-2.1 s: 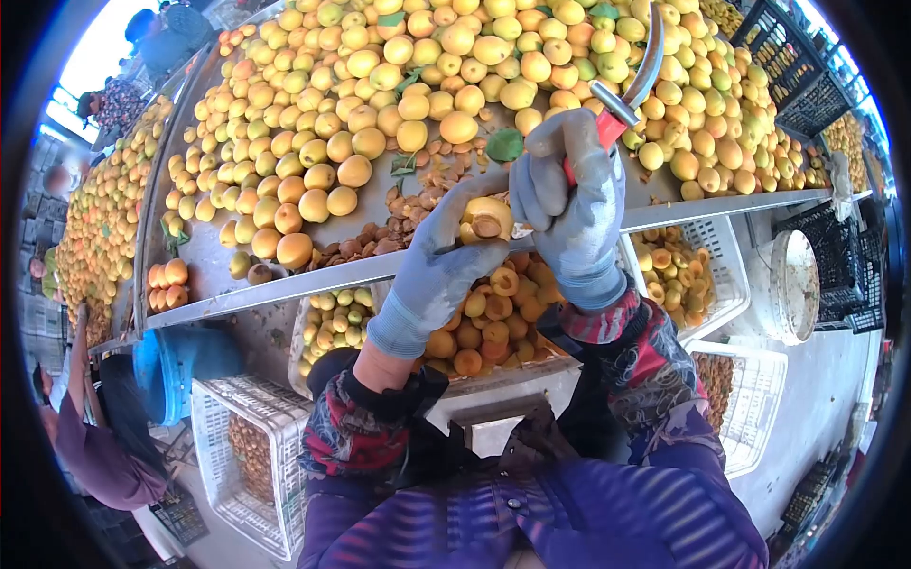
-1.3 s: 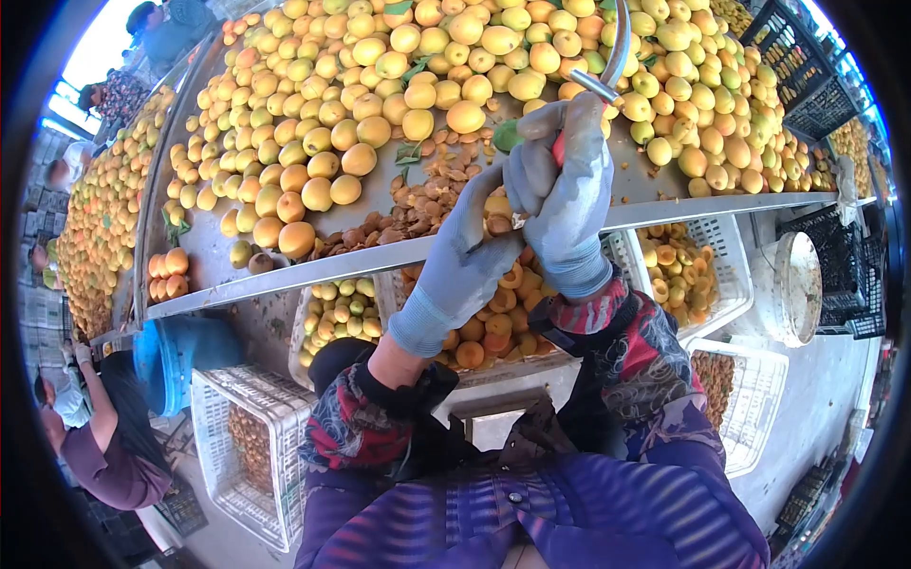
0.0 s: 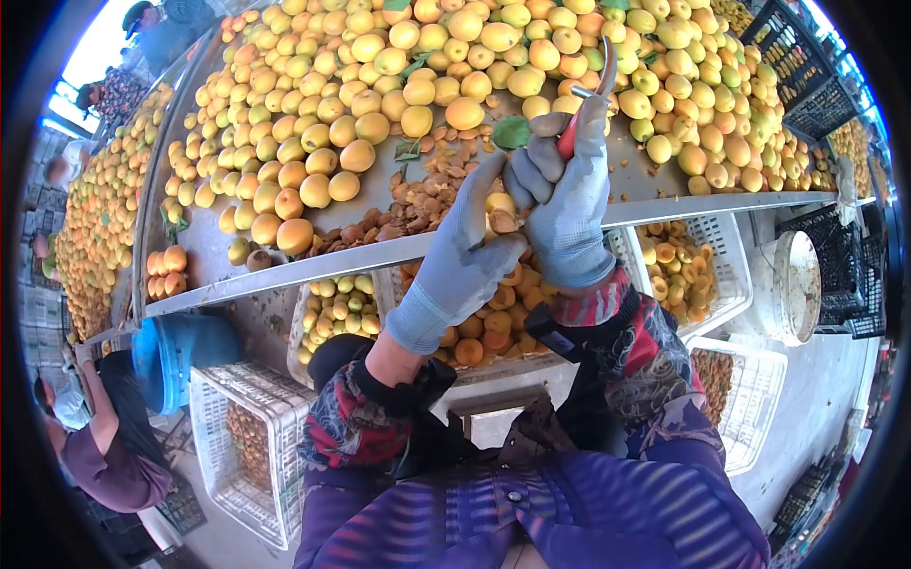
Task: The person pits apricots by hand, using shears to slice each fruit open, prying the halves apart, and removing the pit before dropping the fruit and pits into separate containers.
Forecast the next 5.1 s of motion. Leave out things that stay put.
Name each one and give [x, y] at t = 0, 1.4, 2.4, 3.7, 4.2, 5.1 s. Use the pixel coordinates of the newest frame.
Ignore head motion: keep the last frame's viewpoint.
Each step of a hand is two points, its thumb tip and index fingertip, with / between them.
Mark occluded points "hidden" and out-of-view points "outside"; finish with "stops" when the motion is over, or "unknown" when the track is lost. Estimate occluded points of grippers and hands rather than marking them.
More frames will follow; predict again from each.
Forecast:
red-handled curved cutting tool: [591, 97] [590, 105] [487, 164] [468, 177] [456, 183] [450, 189]
yellow-orange apricot: [357, 156] [350, 155] [397, 142] [414, 135] [399, 141] [374, 135]
left hand: [529, 244]/[505, 160] [374, 160]/[357, 132] [398, 167]/[408, 103] [418, 155]/[427, 116] [377, 140]/[407, 122] [349, 133]/[395, 119]
right hand: [613, 108]/[547, 132] [599, 114]/[554, 121] [500, 179]/[491, 209] [475, 195]/[463, 214] [453, 212]/[466, 217] [445, 216]/[472, 219]

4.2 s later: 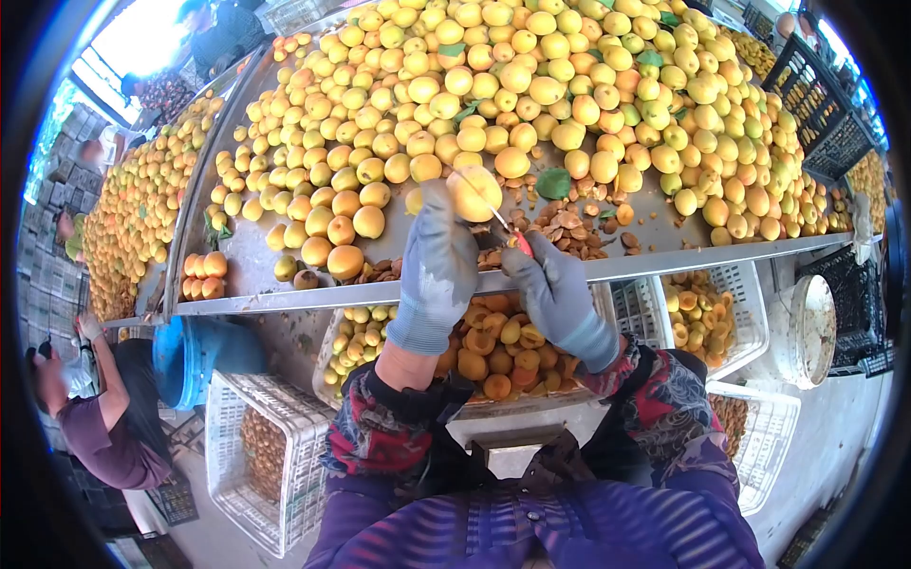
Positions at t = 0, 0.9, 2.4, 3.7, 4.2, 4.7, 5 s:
red-handled curved cutting tool: [510, 230] [503, 235] [590, 178] [566, 186] [567, 189] [547, 199] [537, 200]
yellow-orange apricot: [474, 193] [459, 186] [535, 233] [538, 239] [538, 244] [527, 234] [519, 245]
left hand: [449, 188]/[471, 173] [426, 178]/[463, 169] [481, 208]/[530, 221] [558, 264]/[542, 203] [549, 261]/[539, 218] [525, 230]/[519, 217] [485, 202]/[484, 199]
right hand: [506, 256]/[515, 261] [499, 259]/[520, 263] [588, 205]/[550, 234] [562, 212]/[543, 230] [556, 218]/[541, 230] [521, 246]/[523, 224] [514, 260]/[526, 235]

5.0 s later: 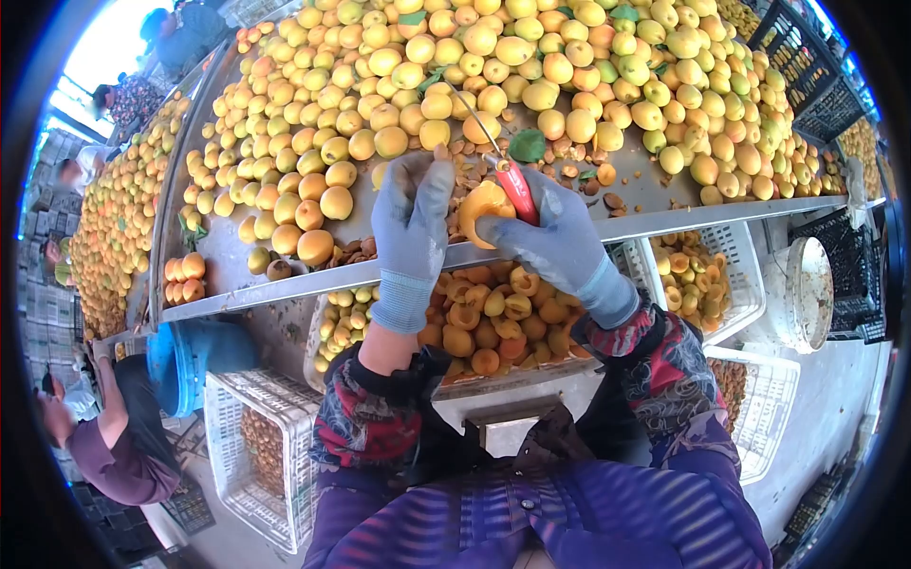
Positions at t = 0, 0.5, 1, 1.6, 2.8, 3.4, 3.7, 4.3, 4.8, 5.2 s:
red-handled curved cutting tool: [503, 162] [486, 187] [534, 190] [539, 164] [479, 179] [472, 155] [481, 139] [479, 181] [474, 181] [464, 194]
greenish-yellow apricot: [336, 202] [336, 202] [332, 202] [335, 175] [434, 176] [434, 157] [447, 148] [426, 153] [434, 156] [425, 154]
left hand: [445, 169]/[445, 167] [485, 221]/[483, 204] [331, 186]/[325, 169] [340, 179]/[332, 160] [418, 171]/[446, 144] [425, 146]/[438, 140] [425, 135]/[453, 118] [422, 162]/[439, 113] [454, 169]/[435, 123] [403, 149]/[427, 139]
right hand: [480, 229]/[494, 202] [482, 247]/[505, 215] [533, 241]/[536, 234] [541, 199]/[529, 207] [484, 200]/[479, 229] [469, 180]/[452, 190] [521, 148]/[491, 201] [500, 197]/[483, 229] [481, 201]/[475, 228] [459, 214]/[466, 213]

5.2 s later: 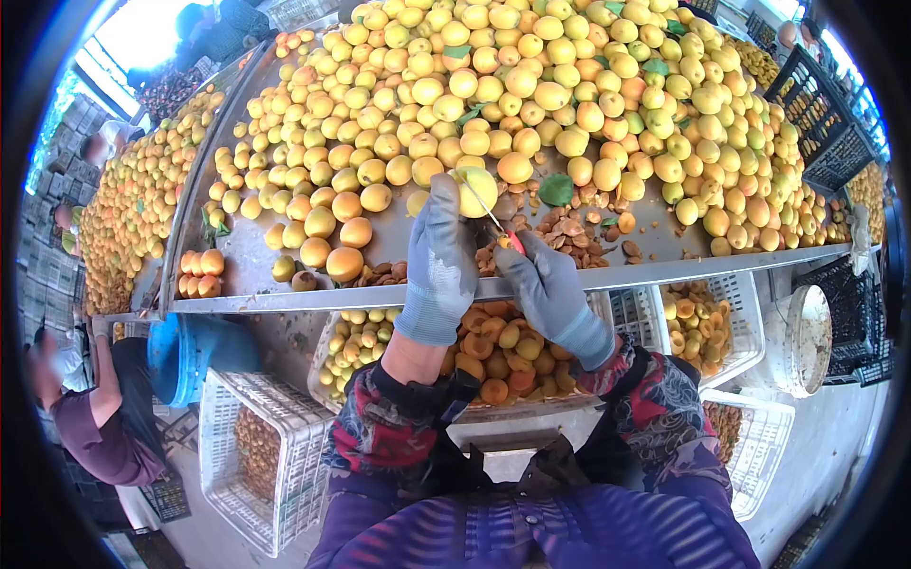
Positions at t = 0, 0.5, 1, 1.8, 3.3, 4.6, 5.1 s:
red-handled curved cutting tool: [504, 233] [503, 237] [509, 234] [503, 239] [550, 178] [542, 195] [569, 187]
greenish-yellow apricot: [473, 192] [464, 193] [470, 191] [469, 197] [498, 214] [520, 248] [524, 244]
left hand: [454, 185]/[473, 178] [441, 180]/[470, 180] [439, 180]/[474, 184] [444, 179]/[474, 183] [489, 197]/[495, 188] [503, 222]/[526, 222] [496, 213]/[533, 233]
right hand: [499, 251]/[502, 250] [502, 256]/[512, 258] [502, 256]/[511, 256] [499, 263]/[510, 264] [552, 195]/[528, 209] [515, 208]/[532, 214] [533, 197]/[541, 209]

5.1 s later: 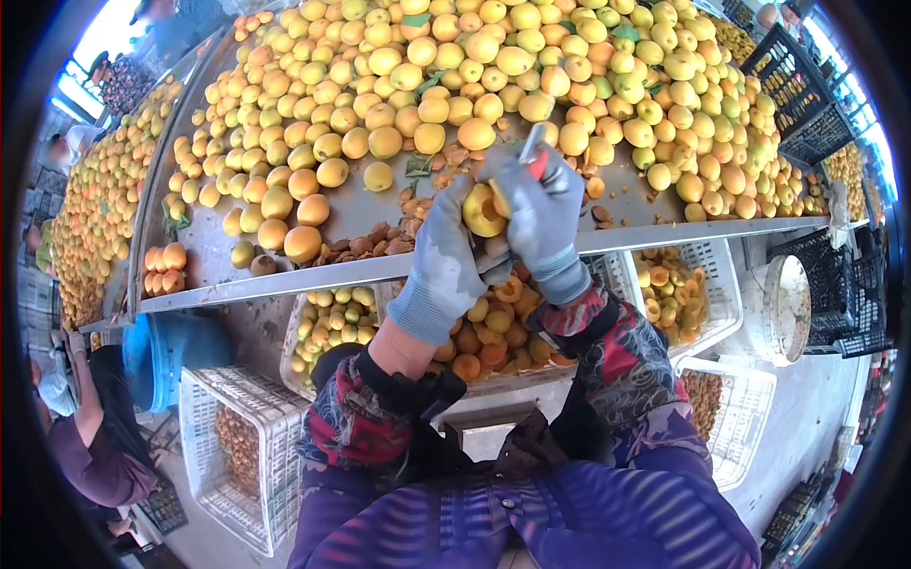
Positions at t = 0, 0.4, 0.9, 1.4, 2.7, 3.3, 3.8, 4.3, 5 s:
red-handled curved cutting tool: [532, 147] [554, 141] [586, 138] [637, 122] [629, 126] [622, 146] hidden hidden hidden
greenish-yellow apricot: [485, 209] [497, 195] [461, 187] [463, 197] [508, 222] [509, 209] [466, 192] hidden hidden
left hand: [454, 178]/[495, 198] [510, 204]/[502, 173] [468, 190]/[452, 163] [476, 200]/[466, 162] [537, 243]/[527, 199] [516, 210]/[518, 186] [436, 159]/[467, 150] [740, 283]/[740, 250] [320, 240]/[305, 232]
right hand: [493, 158]/[502, 170] [533, 139]/[513, 160] [566, 132]/[548, 146] [620, 109]/[581, 122] [628, 119]/[572, 140] [624, 126]/[580, 142] [607, 131]/[580, 148] [638, 205]/[631, 214] [565, 153]/[548, 143]

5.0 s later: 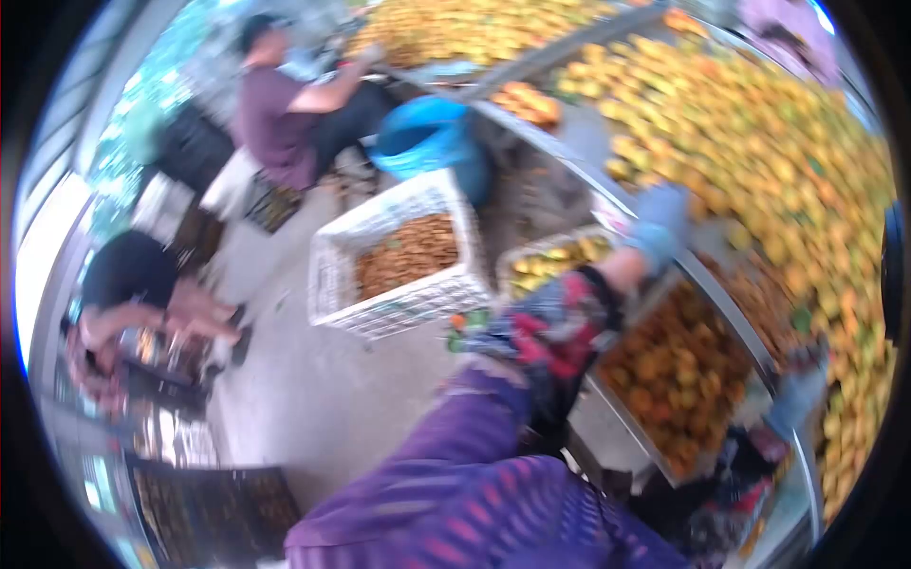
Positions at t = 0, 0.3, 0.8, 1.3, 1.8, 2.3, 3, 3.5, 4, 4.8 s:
red-handled curved cutting tool: hidden hidden hidden hidden [815, 310] [819, 321] [794, 322] [793, 321] [792, 322] [791, 315]
large orange apricot: hidden hidden hidden hidden [747, 211] [815, 290] [812, 269] [810, 268] [801, 270] [788, 274]
left hand: [685, 227]/[679, 212] [680, 207]/[677, 201] [685, 201]/[682, 198] [679, 177]/[671, 166] [723, 181]/[744, 201] [797, 246]/[811, 275] [800, 277]/[805, 252] [803, 274]/[803, 253] unknown
right hand: [818, 345]/[816, 328] [805, 343]/[816, 320] [806, 345]/[817, 319] [801, 335]/[816, 317] [818, 328]/[802, 321] [818, 333]/[802, 331] [795, 330]/[778, 333] [792, 327]/[777, 337] [789, 327]/[775, 335] [787, 327]/[771, 326]

